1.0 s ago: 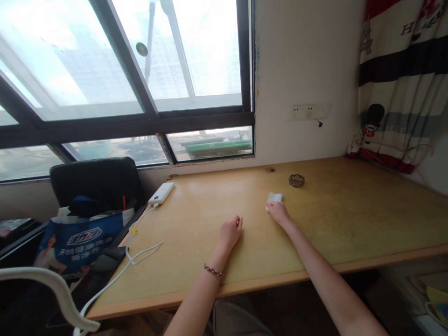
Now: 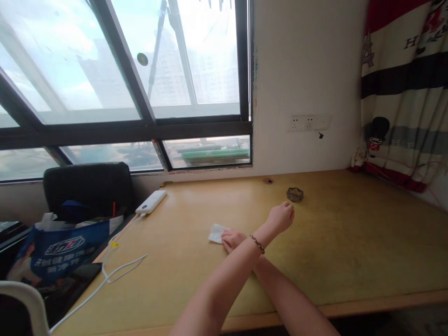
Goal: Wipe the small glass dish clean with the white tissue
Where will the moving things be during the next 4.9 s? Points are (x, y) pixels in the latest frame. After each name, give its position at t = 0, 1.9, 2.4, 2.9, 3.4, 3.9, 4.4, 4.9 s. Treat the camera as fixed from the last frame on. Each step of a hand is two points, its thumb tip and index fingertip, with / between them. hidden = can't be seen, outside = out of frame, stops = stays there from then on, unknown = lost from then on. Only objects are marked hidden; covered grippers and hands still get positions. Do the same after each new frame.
white tissue: (220, 233) (217, 235) (215, 234) (216, 236) (216, 237) (177, 244) (172, 243) (172, 243)
small glass dish: (295, 194) (186, 199) stops
left hand: (293, 212)/(292, 214) (190, 203)/(189, 205) (191, 205)/(191, 206) (198, 206)/(200, 199) (229, 253)/(227, 241) (189, 252)/(191, 244) (205, 238)/(210, 234) (237, 225)/(242, 226)

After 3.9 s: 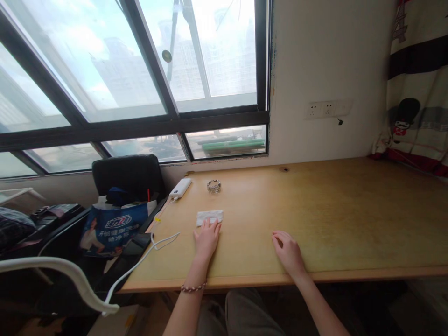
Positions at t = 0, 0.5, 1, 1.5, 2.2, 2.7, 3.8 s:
white tissue: (210, 218) (208, 217) (208, 217) (208, 217) (208, 217) (208, 217) (255, 204)
left hand: (220, 226)/(220, 221) (235, 213)/(237, 211) (259, 205)/(263, 207) (259, 206)/(263, 209) (235, 200)/(235, 200) (221, 203)/(219, 203) (249, 203)/(252, 203)
right hand: (276, 237)/(272, 238) (269, 224)/(264, 226) (260, 202)/(254, 210) (259, 203)/(252, 209) (267, 202)/(265, 208) unknown

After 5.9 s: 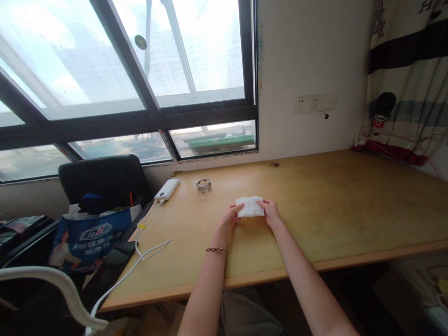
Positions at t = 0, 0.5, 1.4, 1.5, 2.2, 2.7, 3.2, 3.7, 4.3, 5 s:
white tissue: (250, 206) (257, 202) (253, 201) (251, 205) (256, 197) (255, 201) (258, 205) (255, 203) (252, 211) (250, 214)
small glass dish: (204, 186) (204, 186) (206, 189) (206, 190) (244, 196) (243, 199) (255, 201) (252, 201) (251, 205) (250, 209)
left hand: (243, 204)/(245, 204) (227, 200)/(227, 201) (210, 193)/(204, 191) (210, 194)/(204, 191) (246, 206)/(245, 202) (244, 211)/(244, 202) (251, 212)/(250, 199) (253, 208)/(252, 197) (249, 206)/(250, 202) (242, 204)/(245, 206)
right hand: (257, 202)/(256, 200) (264, 197)/(263, 195) (260, 197)/(255, 197) (261, 197)/(258, 197) (261, 198)/(258, 191) (254, 202)/(254, 196) (258, 203)/(258, 203) (258, 199)/(254, 207) (252, 207)/(250, 208) (251, 209)/(250, 207)

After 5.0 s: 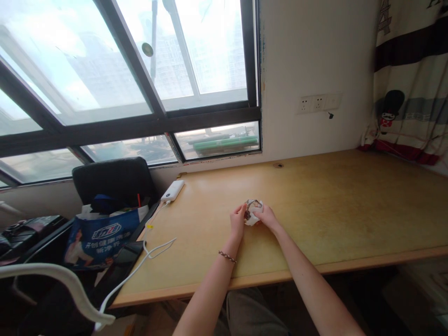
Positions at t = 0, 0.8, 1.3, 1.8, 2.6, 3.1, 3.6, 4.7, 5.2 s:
white tissue: (253, 215) (262, 207) (262, 212) (258, 212) (258, 212) (258, 218) (257, 219) (257, 220) (254, 222)
right hand: (255, 210)/(254, 208) (260, 202)/(268, 199) (263, 202)/(260, 203) (257, 207)/(255, 206) (261, 201)/(256, 199) (255, 208)/(257, 210) (257, 206)/(257, 209) (257, 207)/(260, 211) (253, 209)/(255, 211)

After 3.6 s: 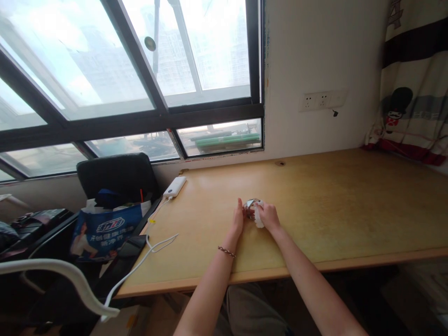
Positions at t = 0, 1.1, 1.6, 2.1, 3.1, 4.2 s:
white tissue: (258, 216) (258, 217) (256, 219) (259, 212) (260, 218) (264, 201)
left hand: (243, 200)/(256, 204) (252, 204)/(256, 203) (247, 201)/(254, 208) (252, 202)/(258, 201) (256, 207)/(258, 212) (251, 205)/(258, 208)
right hand: (259, 203)/(259, 206) (259, 204)/(262, 208) (255, 206)/(257, 208) (259, 205)/(259, 212) (259, 207)/(262, 214) (263, 201)/(266, 197)

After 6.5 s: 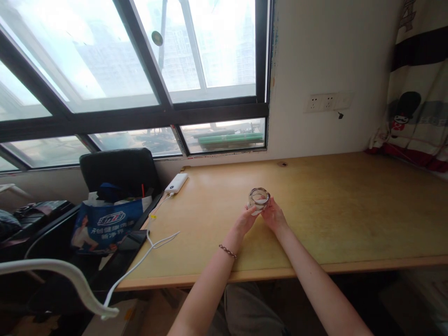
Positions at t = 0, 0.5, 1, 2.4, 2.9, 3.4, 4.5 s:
white tissue: (257, 207) (255, 208) (260, 198) (250, 197) (258, 198) (257, 196) (257, 201)
small glass dish: (259, 199) (262, 198) (267, 204) (257, 203) (264, 201) (267, 198) (264, 206)
left hand: (257, 206)/(261, 200) (254, 204)/(255, 203) (258, 204)/(264, 198) (261, 210)/(253, 195) (268, 215)/(259, 194) (267, 214)/(258, 196) (254, 202)/(259, 199)
right hand: (272, 197)/(261, 197) (266, 201)/(265, 199) (267, 201)/(265, 203) (268, 199)/(264, 205) (276, 198)/(272, 203) (275, 198)/(272, 198) (273, 198)/(266, 197)

